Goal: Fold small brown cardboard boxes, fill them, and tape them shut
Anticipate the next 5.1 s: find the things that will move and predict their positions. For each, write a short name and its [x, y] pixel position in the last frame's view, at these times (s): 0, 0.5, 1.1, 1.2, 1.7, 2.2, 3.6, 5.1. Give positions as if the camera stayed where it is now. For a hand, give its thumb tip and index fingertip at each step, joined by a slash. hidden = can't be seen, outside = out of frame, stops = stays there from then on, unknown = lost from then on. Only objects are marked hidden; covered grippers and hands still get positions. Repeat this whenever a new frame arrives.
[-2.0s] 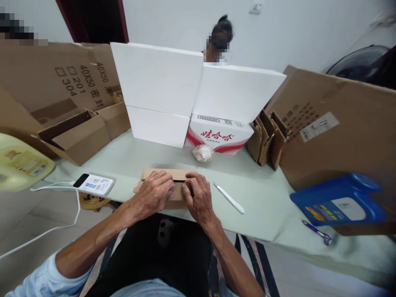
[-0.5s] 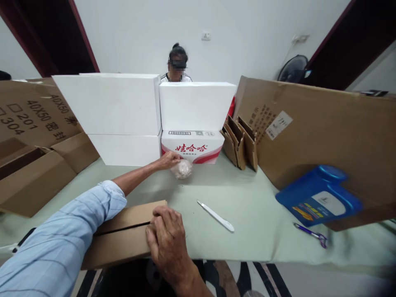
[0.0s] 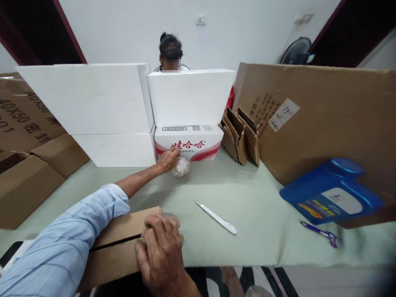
small brown cardboard box: [121, 249] [121, 249] [114, 246] [112, 249] [102, 258] [103, 260] [112, 259] [159, 272]
right hand: [142, 241]/[141, 241] [141, 242]/[140, 240] [143, 238]/[140, 239] [145, 235]/[140, 237] [141, 236]/[137, 240] [137, 283]/outside [166, 268]/[164, 257] [182, 253]/[185, 250]

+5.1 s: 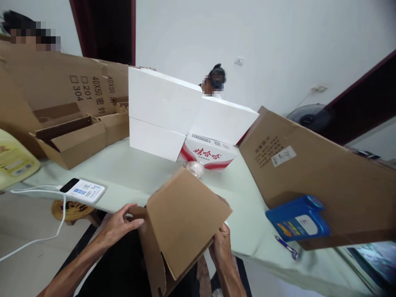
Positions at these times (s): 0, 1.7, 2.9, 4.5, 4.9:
small brown cardboard box: [183, 227] hidden [242, 160] stops
small brown cardboard box: [71, 141] [71, 141] [71, 141] [77, 137] [106, 151]

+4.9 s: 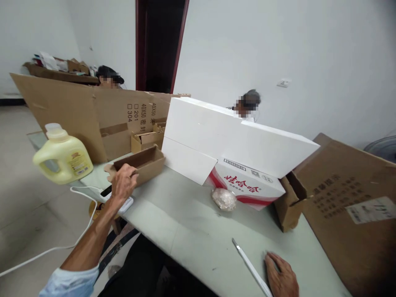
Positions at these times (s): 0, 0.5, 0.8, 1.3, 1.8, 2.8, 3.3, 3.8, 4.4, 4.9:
small brown cardboard box: [139, 167] [186, 226] [187, 234] [193, 229] [194, 237] [194, 242] [194, 244] [194, 244] [194, 240] [185, 244]
white utility knife: [251, 267] [251, 267] [251, 267] [251, 267] [251, 267] [234, 255] [218, 245] [268, 246] hidden hidden
left hand: [140, 172]/[137, 170] [163, 249]/[175, 249] [161, 237]/[160, 243] [169, 217]/[173, 194] [166, 239]/[171, 213] [159, 250]/[160, 229] [159, 252]/[160, 231] [157, 256]/[167, 222] [160, 251]/[169, 236] [163, 247]/[175, 216]
right hand: [267, 256]/[265, 256] [234, 232]/[232, 225] [214, 232]/[215, 224] [218, 257]/[225, 237] [224, 279]/[239, 253] [241, 263]/[234, 258] [219, 247]/[225, 254] [269, 254]/[263, 248] [247, 256]/[239, 245] [231, 271]/[211, 265]

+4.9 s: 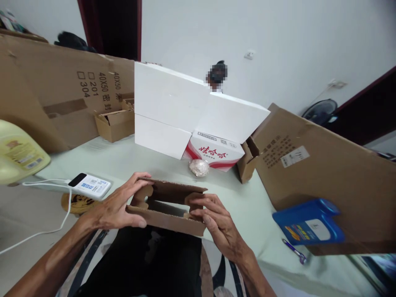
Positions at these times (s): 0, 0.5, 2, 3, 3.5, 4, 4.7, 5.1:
small brown cardboard box: [168, 206] [170, 210] [165, 210] hidden hidden [255, 163] stops
small brown cardboard box: [115, 125] [115, 125] [115, 125] [115, 125] [91, 134] [94, 139] [165, 194] [158, 204]
left hand: [147, 212]/[155, 186] [153, 204]/[156, 193] [142, 172]/[149, 179] [158, 194]/[156, 196] [95, 135]/[83, 125] [90, 141]/[92, 143] [142, 203]/[139, 209] [132, 182]/[136, 189]
right hand: [203, 213]/[189, 214] [197, 217]/[183, 210] [209, 219]/[207, 220] unknown

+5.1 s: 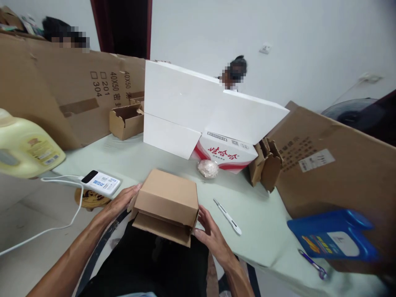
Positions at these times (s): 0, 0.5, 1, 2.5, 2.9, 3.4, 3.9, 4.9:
small brown cardboard box: [166, 205] [180, 196] [186, 202] stops
white utility knife: [228, 218] [228, 218] [228, 218] [211, 208] [204, 204] [207, 204] [216, 208] [215, 209]
left hand: [141, 182]/[144, 189] [151, 211]/[156, 176] [155, 210]/[162, 183] [156, 216]/[168, 184] [156, 216]/[168, 186] stops
right hand: [198, 227]/[194, 204] [201, 212]/[205, 198] [202, 225]/[212, 209] [222, 214]/[215, 210] [214, 206]/[213, 207] [216, 203]/[219, 209] [226, 209]/[231, 216] [223, 211]/[219, 210]

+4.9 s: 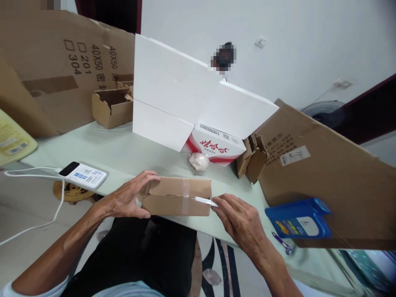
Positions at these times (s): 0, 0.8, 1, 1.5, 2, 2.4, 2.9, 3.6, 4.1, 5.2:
white utility knife: [207, 201] [231, 200] [226, 195] [216, 200] hidden hidden hidden hidden hidden hidden
left hand: [147, 211]/[160, 182] [147, 212]/[161, 181] [155, 206]/[162, 181] [160, 186]/[164, 177] [159, 184]/[168, 175] [160, 176]/[169, 173] [159, 180]/[172, 178] [161, 182]/[172, 180] [160, 183]/[172, 180] [166, 182]/[163, 159]
right hand: [215, 203]/[210, 202] [235, 202]/[230, 198] [231, 200]/[227, 199] [221, 197]/[220, 189] [199, 191]/[195, 192] [200, 190]/[197, 188] [193, 186]/[190, 188] [190, 184]/[192, 194] [201, 177]/[199, 185] [186, 210]/[187, 194]

